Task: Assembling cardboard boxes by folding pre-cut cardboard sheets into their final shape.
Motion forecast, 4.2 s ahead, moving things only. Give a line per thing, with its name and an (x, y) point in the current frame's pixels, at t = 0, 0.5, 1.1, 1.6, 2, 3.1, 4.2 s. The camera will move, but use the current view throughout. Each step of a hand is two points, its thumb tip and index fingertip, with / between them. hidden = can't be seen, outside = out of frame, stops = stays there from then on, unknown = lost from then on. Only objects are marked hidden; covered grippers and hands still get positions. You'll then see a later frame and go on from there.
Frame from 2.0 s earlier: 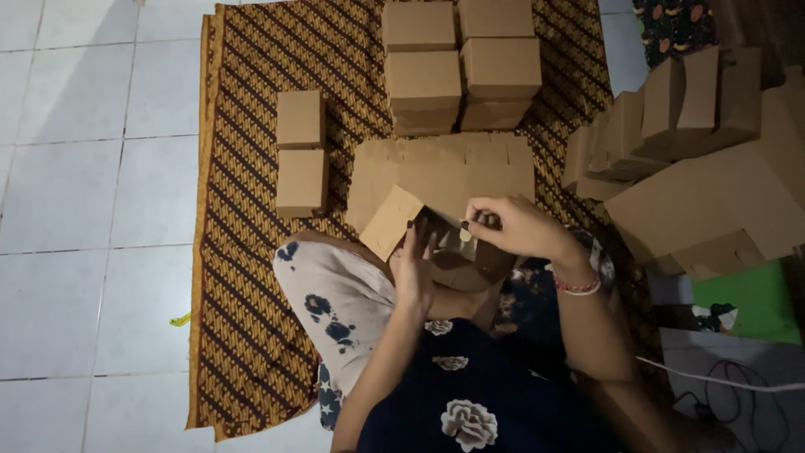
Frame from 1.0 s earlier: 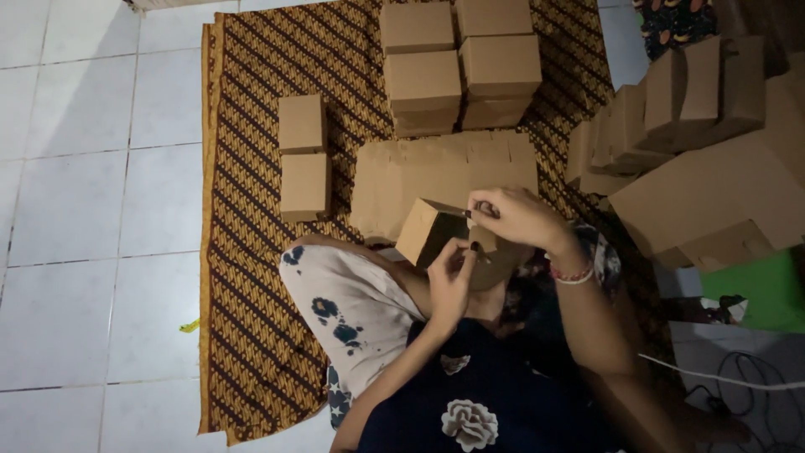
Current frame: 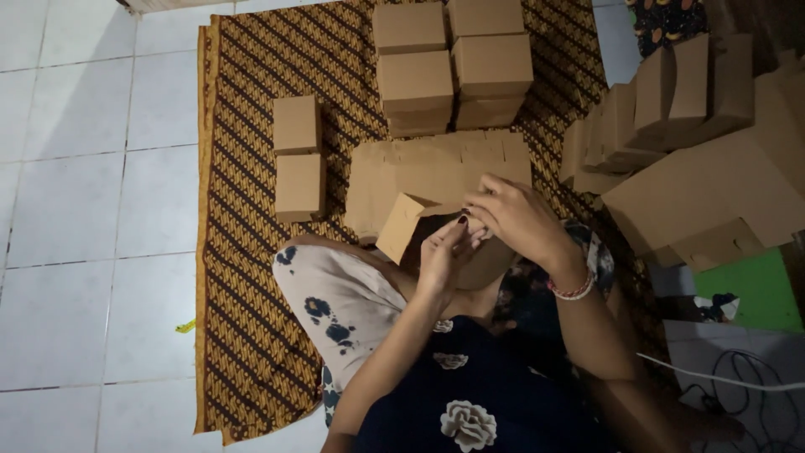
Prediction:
brown cardboard box: (440, 235) (437, 237) (438, 238) (438, 237) (439, 234) (437, 237) (444, 199)
left hand: (465, 222)/(472, 218) (459, 219)/(463, 215) (453, 222)/(460, 215) (456, 223)/(461, 216) (453, 225)/(459, 218) (445, 223)/(449, 212) (389, 215)/(398, 210)
right hand: (470, 205)/(483, 213) (466, 206)/(473, 206) (464, 212)/(468, 201) (464, 211)/(473, 201) (463, 212)/(475, 203) (456, 210)/(457, 208) (499, 195)/(493, 158)

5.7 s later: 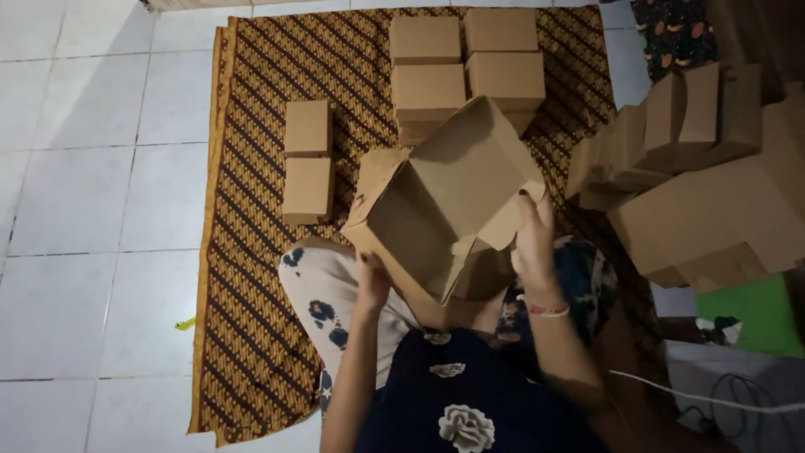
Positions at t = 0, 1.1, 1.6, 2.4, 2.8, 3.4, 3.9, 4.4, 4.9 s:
brown cardboard box: (445, 205) (438, 230) (431, 250) (417, 238) (412, 240) (424, 245) (432, 231) (424, 228) (439, 213)
left hand: (364, 256)/(368, 238) (360, 285)/(369, 213) (363, 290)/(376, 209) (367, 224)/(350, 207) (363, 230)/(337, 218) (342, 248)/(344, 225) (404, 268)/(378, 227) (385, 246)/(372, 229) (426, 277)/(388, 244)
right hand: (524, 193)/(525, 179) (519, 214)/(525, 188) (507, 253)/(509, 221) (481, 243)/(452, 232) (467, 266)/(446, 239) (454, 273)/(461, 261) (449, 280)/(457, 263) (449, 274)/(446, 265) (470, 225)/(487, 199)

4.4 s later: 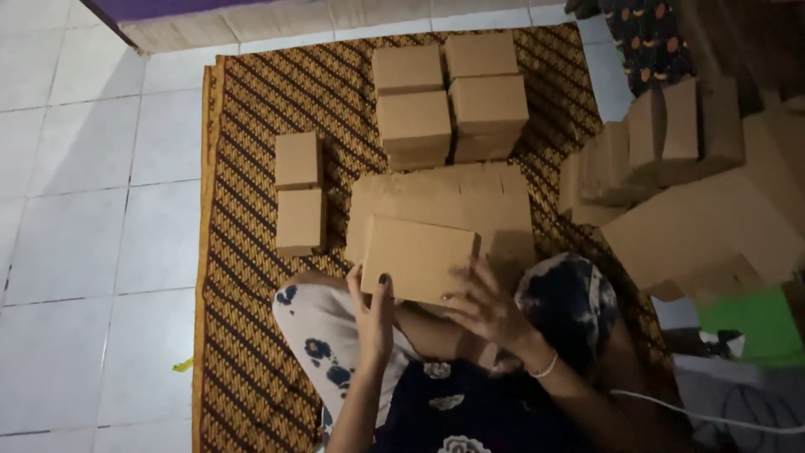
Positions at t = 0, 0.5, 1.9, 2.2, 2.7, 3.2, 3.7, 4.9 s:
brown cardboard box: (419, 260) (433, 242) (472, 59) (480, 53) stops
pre-cut cardboard sheet: (440, 203) (440, 203) (440, 203) (440, 203) (440, 203) (440, 203) (440, 203) (438, 230)
left hand: (381, 283)/(367, 265) (424, 309)/(383, 277) (465, 325)/(452, 309) (463, 319)/(451, 305) (469, 320)/(457, 305) (466, 323)/(455, 309) (460, 318)/(451, 307) (460, 329)/(455, 309)
right hand: (447, 307)/(443, 299) (465, 255)/(480, 227) (505, 57)/(513, 47) (500, 54)/(515, 35) (509, 196)/(518, 176) (488, 156)/(494, 123) (490, 161)/(503, 129) (517, 231)/(526, 233)

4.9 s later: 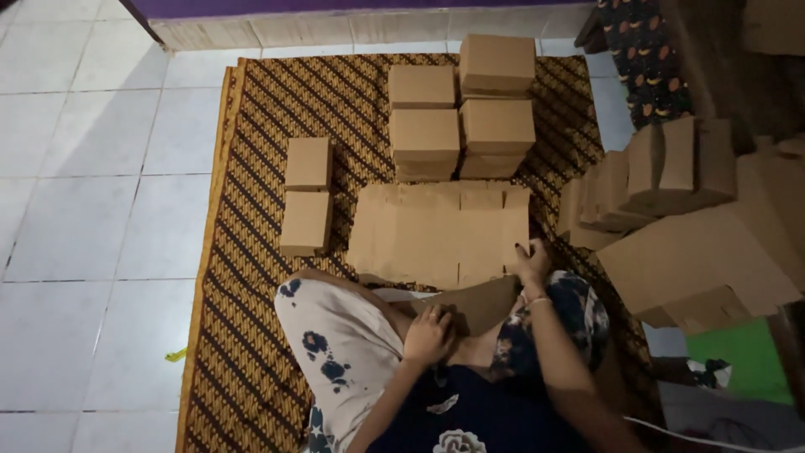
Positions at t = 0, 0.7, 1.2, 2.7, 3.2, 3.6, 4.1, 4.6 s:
pre-cut cardboard sheet: (439, 234) (432, 231) (397, 273) (437, 281) (415, 255) stops
left hand: (454, 334)/(450, 314) (440, 305)/(417, 272) (387, 293)/(379, 273) (406, 276)/(395, 295) (421, 283)/(420, 268) (436, 283)/(439, 258) stops
right hand: (516, 243)/(525, 245) (486, 277)/(494, 258) (444, 330)/(420, 297) (482, 260)/(469, 263) (480, 254)/(479, 253) (464, 262)/(463, 264) (462, 264)/(463, 272) (462, 264)/(462, 271)

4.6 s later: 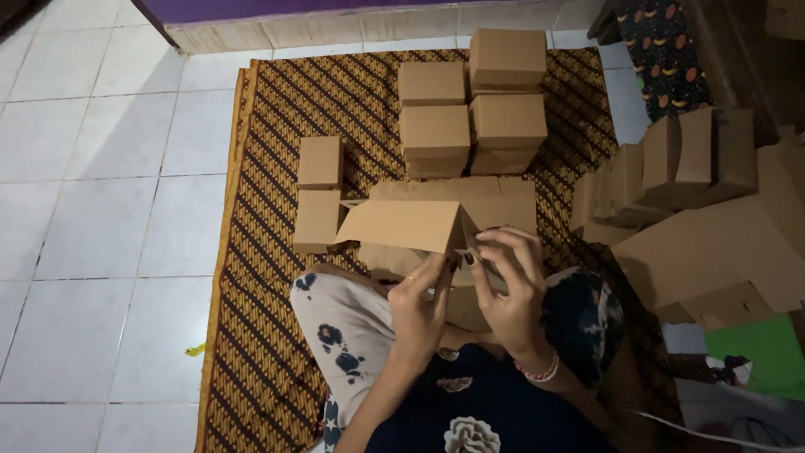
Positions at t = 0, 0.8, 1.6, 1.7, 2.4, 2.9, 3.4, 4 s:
pre-cut cardboard sheet: (424, 240) (421, 238) (425, 233) (423, 235) (468, 245) (453, 245) (414, 238) (431, 274)
left hand: (445, 270)/(447, 242) (443, 270)/(431, 238) (469, 259)/(455, 223) (468, 261)/(456, 225) (405, 258)/(411, 246) (466, 277)/(459, 269) (460, 276)/(446, 289) (450, 251)/(436, 254)
right hand: (472, 251)/(473, 258) (468, 249)/(467, 253) (473, 239)/(470, 241) (471, 238)/(468, 238) (556, 206)/(553, 212) (559, 225)/(561, 191) (432, 273)/(435, 270) (442, 221)/(440, 225)

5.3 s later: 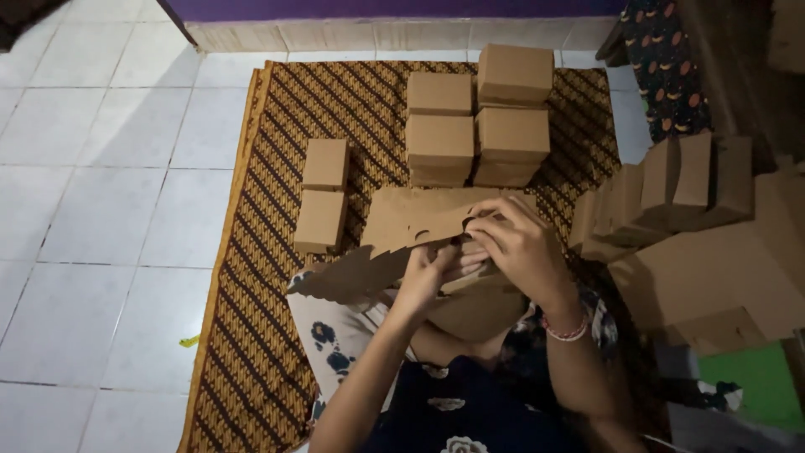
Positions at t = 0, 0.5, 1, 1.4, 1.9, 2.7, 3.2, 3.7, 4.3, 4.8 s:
pre-cut cardboard sheet: (418, 258) (421, 257) (417, 246) (426, 240) (432, 234) (429, 232) (458, 259) (453, 264) (454, 233) (442, 250)
left hand: (457, 248)/(460, 231) (469, 247)/(461, 270) (464, 245)/(453, 237) (467, 249)/(455, 237) (474, 246)/(470, 236) (471, 253)/(472, 240) (448, 238)/(459, 229) (423, 247)/(425, 248) (446, 226)/(437, 212) (445, 267)/(450, 246)
right hand: (474, 227)/(474, 229) (472, 224)/(473, 228) (472, 222)/(475, 225) (477, 226)/(481, 229) (485, 223)/(486, 225) (456, 241)/(447, 229) (489, 232)/(477, 228) (485, 238)/(476, 241) (483, 203)/(483, 203) (475, 211)/(474, 211)

